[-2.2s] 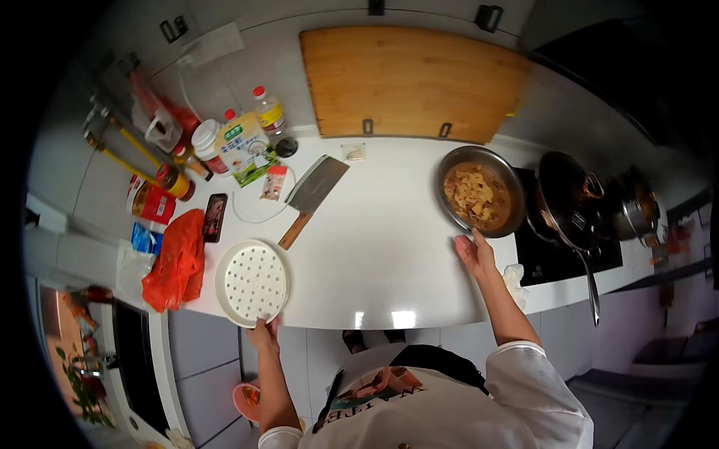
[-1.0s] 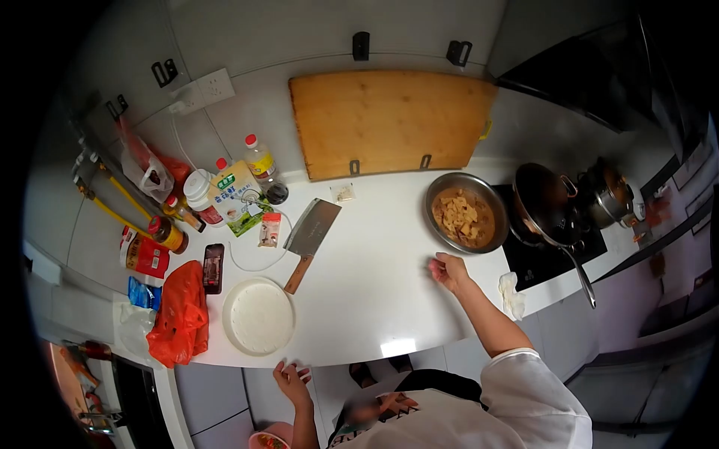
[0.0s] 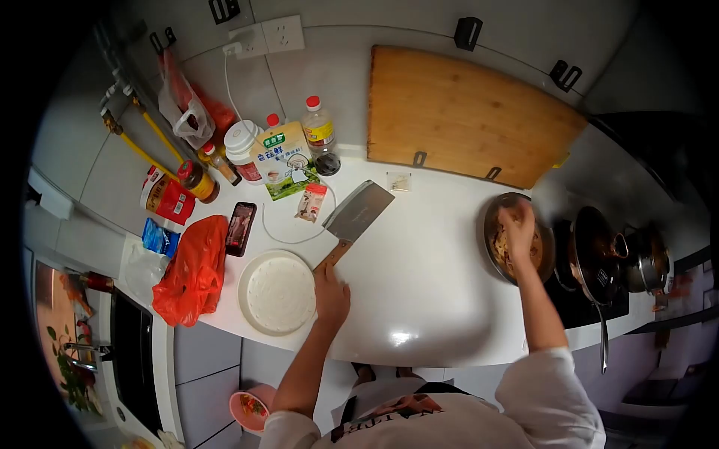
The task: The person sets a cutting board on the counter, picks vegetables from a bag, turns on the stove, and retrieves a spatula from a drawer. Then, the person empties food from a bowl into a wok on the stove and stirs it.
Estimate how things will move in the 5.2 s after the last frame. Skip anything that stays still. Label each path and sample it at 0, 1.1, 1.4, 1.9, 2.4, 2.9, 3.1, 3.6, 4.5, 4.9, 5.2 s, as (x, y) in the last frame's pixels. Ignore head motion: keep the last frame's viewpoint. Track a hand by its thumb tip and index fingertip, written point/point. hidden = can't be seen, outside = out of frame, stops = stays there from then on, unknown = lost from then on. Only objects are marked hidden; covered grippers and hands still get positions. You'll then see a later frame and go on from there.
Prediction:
cleaver with wooden handle: (354, 219) (344, 208) stops
large wooden cutting board: (467, 114) (467, 114) (467, 114) (473, 123) (473, 129) (466, 121) (464, 116) (448, 186) (439, 364) (440, 361) (440, 367)
left hand: (343, 284)/(330, 264) (354, 237)/(343, 224) (409, 82)/(386, 57) (406, 77)/(397, 47) (403, 89)/(394, 63) (395, 76)/(385, 48) (382, 73)/(366, 48) (346, 192)/(301, 150) (348, 368)/(324, 349) (361, 353)/(356, 324) (419, 373)/(420, 346)
right hand: (503, 210)/(520, 200) (524, 268)/(530, 274) (535, 264)/(545, 268) (571, 221)/(583, 216) (549, 132)/(564, 104) (545, 126)/(551, 115) (552, 123)/(559, 112) (609, 229)/(629, 218) (532, 366)/(546, 352) (516, 353)/(528, 344) (511, 352)/(521, 343)

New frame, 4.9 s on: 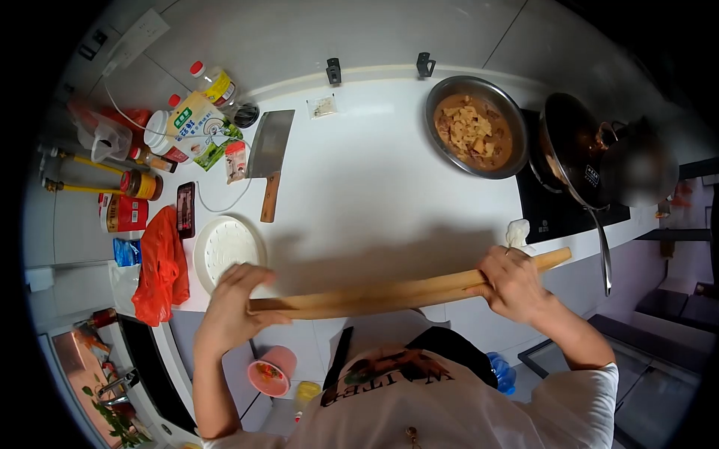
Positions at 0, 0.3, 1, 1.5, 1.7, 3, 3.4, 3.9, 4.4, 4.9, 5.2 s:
large wooden cutting board: (402, 294) (411, 298) (397, 308) (391, 308) (391, 300) (394, 284) (389, 287) (386, 289) (387, 281) (390, 265) (389, 257)
crumpled white tissue: (518, 235) (518, 235) (518, 235) (518, 235) (518, 235) (515, 231) (499, 221) (386, 177) (489, 191) (530, 216) (530, 216)
left hand: (276, 311)/(260, 281) (365, 318)/(364, 284) (361, 306)/(350, 295) (349, 304)/(347, 292) (348, 296)/(347, 285) (352, 249)/(344, 229) (352, 246)/(336, 221) (352, 245)/(333, 224) (351, 235)/(331, 217) (347, 232)/(329, 218) (313, 284)/(289, 274)
right hand: (473, 287)/(488, 274) (472, 283)/(481, 271) (428, 206)/(427, 195) (430, 191)/(426, 187) (446, 194)/(441, 191) (515, 247)/(519, 240) (502, 231)/(505, 220) (364, 194)/(370, 172) (498, 203)/(493, 185) (504, 236)/(514, 227) (499, 257)/(512, 254)

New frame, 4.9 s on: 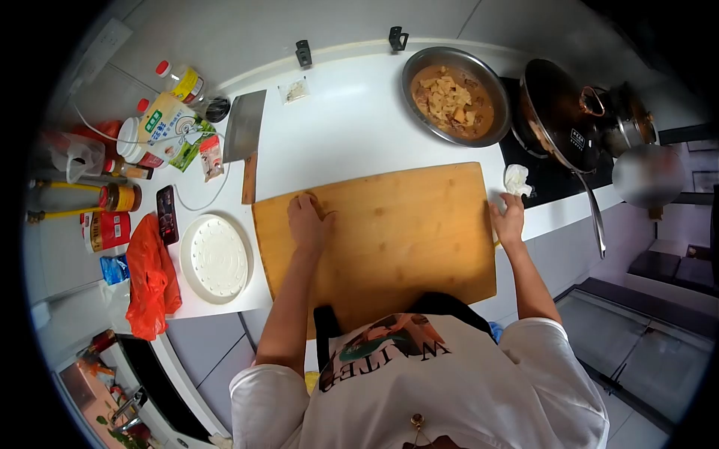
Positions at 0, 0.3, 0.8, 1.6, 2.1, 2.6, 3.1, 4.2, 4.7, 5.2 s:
cleaver with wooden handle: (245, 137) (245, 137) (245, 137) (237, 131) (257, 121) (290, 106) stops
large wooden cutting board: (380, 245) (379, 237) (376, 231) (383, 232) (381, 238) (383, 239) (384, 237) (362, 225) (370, 223) (370, 223)
red plastic bag of vegetables: (152, 277) (152, 277) (152, 277) (152, 277) (152, 277) (152, 277) (152, 277) (152, 277) (150, 277) (121, 256)
left hand: (333, 216)/(313, 204) (304, 274)/(279, 267) (300, 303)/(280, 309) (261, 187)/(240, 183) (255, 179)/(247, 168) (260, 159)/(257, 148) (288, 191)/(276, 177) (254, 310)/(236, 309) (138, 322)/(158, 346) (85, 279)/(82, 271)
right hand: (493, 206)/(503, 195) (490, 227)/(503, 223) (487, 210)/(501, 207) (490, 239)/(506, 236) (484, 261)/(492, 267) (484, 262)/(492, 267) (485, 261)/(495, 267) (473, 236)/(487, 232) (421, 250)/(431, 243) (391, 297)/(405, 288)

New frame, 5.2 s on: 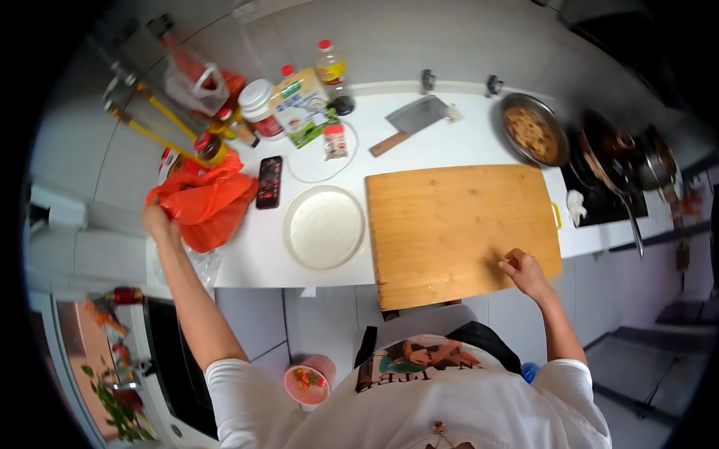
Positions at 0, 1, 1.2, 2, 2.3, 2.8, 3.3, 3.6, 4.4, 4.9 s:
red plastic bag of vegetables: (203, 202) (482, 222) (483, 232) (484, 237) (470, 220) (471, 225) (465, 228) stops
pair of green okra pods: hidden hidden hidden hidden hidden hidden (473, 204) (490, 201) (450, 227) (380, 262)
left hand: (159, 197)/(159, 188) (465, 190)/(466, 176) (448, 220)/(443, 208) (463, 238)/(476, 225) (434, 224)/(432, 200) (427, 226)/(423, 199) (431, 237)/(421, 204) (470, 217)/(461, 198) (453, 227)/(455, 229) (396, 264)/(389, 267)
right hand: (502, 264)/(510, 260) (551, 236)/(550, 223) (564, 245)/(560, 225) (504, 224)/(502, 197) (484, 212)/(483, 195) (455, 227)/(457, 212) (471, 212)/(476, 200) (491, 193)/(489, 194) (463, 220)/(471, 224) (458, 208)/(449, 198)

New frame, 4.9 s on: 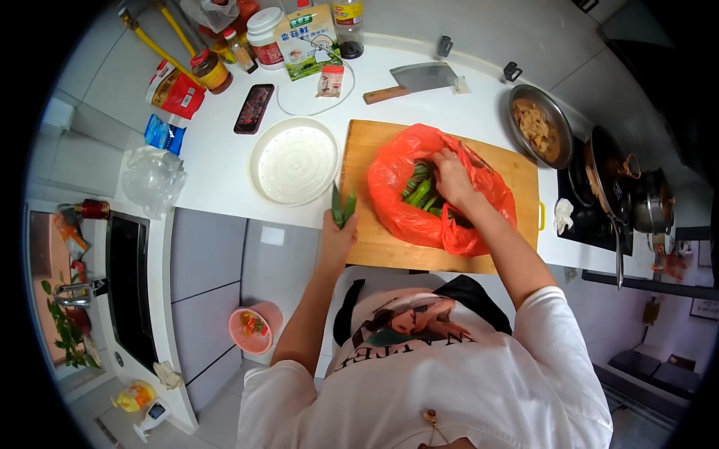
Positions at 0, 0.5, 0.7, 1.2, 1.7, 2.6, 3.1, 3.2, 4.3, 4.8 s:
pair of green okra pods: (342, 208) (366, 199) (366, 203) (362, 206) stops
handful of okra and green pepper: hidden hidden hidden hidden hidden (474, 167) (463, 165) (459, 166) (463, 183) (458, 186)
left hand: (356, 213)/(349, 215) (379, 221)/(362, 208) (379, 224)/(360, 211) (376, 222)/(353, 207) (378, 223)/(355, 204) (462, 186)/(454, 142) (468, 187)/(461, 177) (465, 188)/(457, 179) (460, 180)/(452, 178) (466, 175)/(459, 179)
right hand: (439, 173)/(432, 160) (425, 184)/(420, 156) (426, 190)/(423, 169) (425, 178)/(427, 171) (438, 182)/(436, 173) (497, 148)/(501, 146) (496, 167)/(495, 162) (494, 173)/(491, 163) (466, 195)/(462, 181) (466, 193)/(465, 186)

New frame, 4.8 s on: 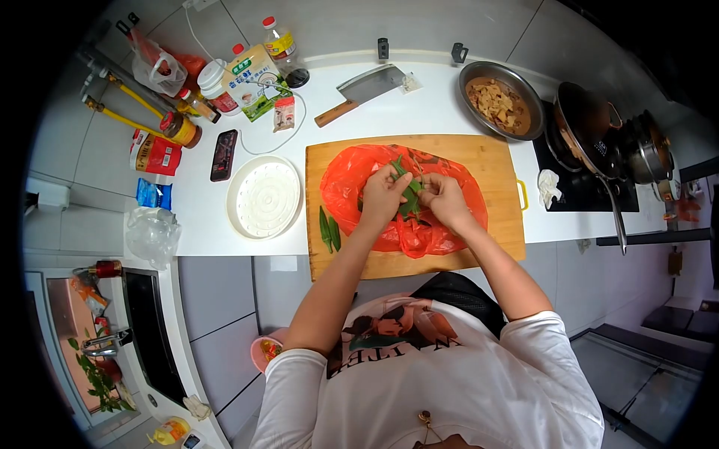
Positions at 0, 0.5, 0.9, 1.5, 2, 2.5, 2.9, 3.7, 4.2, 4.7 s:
handful of okra and green pepper: (407, 187) (399, 181) (383, 187) (376, 194) (379, 194) (391, 192) hidden hidden hidden hidden
green leaf with thin stem: hidden hidden (457, 170) (504, 189) (502, 197) (479, 194) stops
left hand: (410, 175)/(404, 181) (393, 168)/(391, 174) (384, 191)/(377, 184) (375, 201)/(369, 191) (374, 203)/(368, 194) (385, 205)/(378, 196) (410, 225)/(402, 215) (445, 129)/(431, 75) unknown
right hand: (418, 193)/(416, 185) (420, 178)/(423, 183) (467, 150)/(466, 154) (511, 167)/(504, 173) (503, 175)/(498, 182) (503, 191)/(509, 186) (554, 178)/(555, 169) (605, 170)/(608, 146) (633, 175)/(633, 163) (625, 123)/(632, 112)

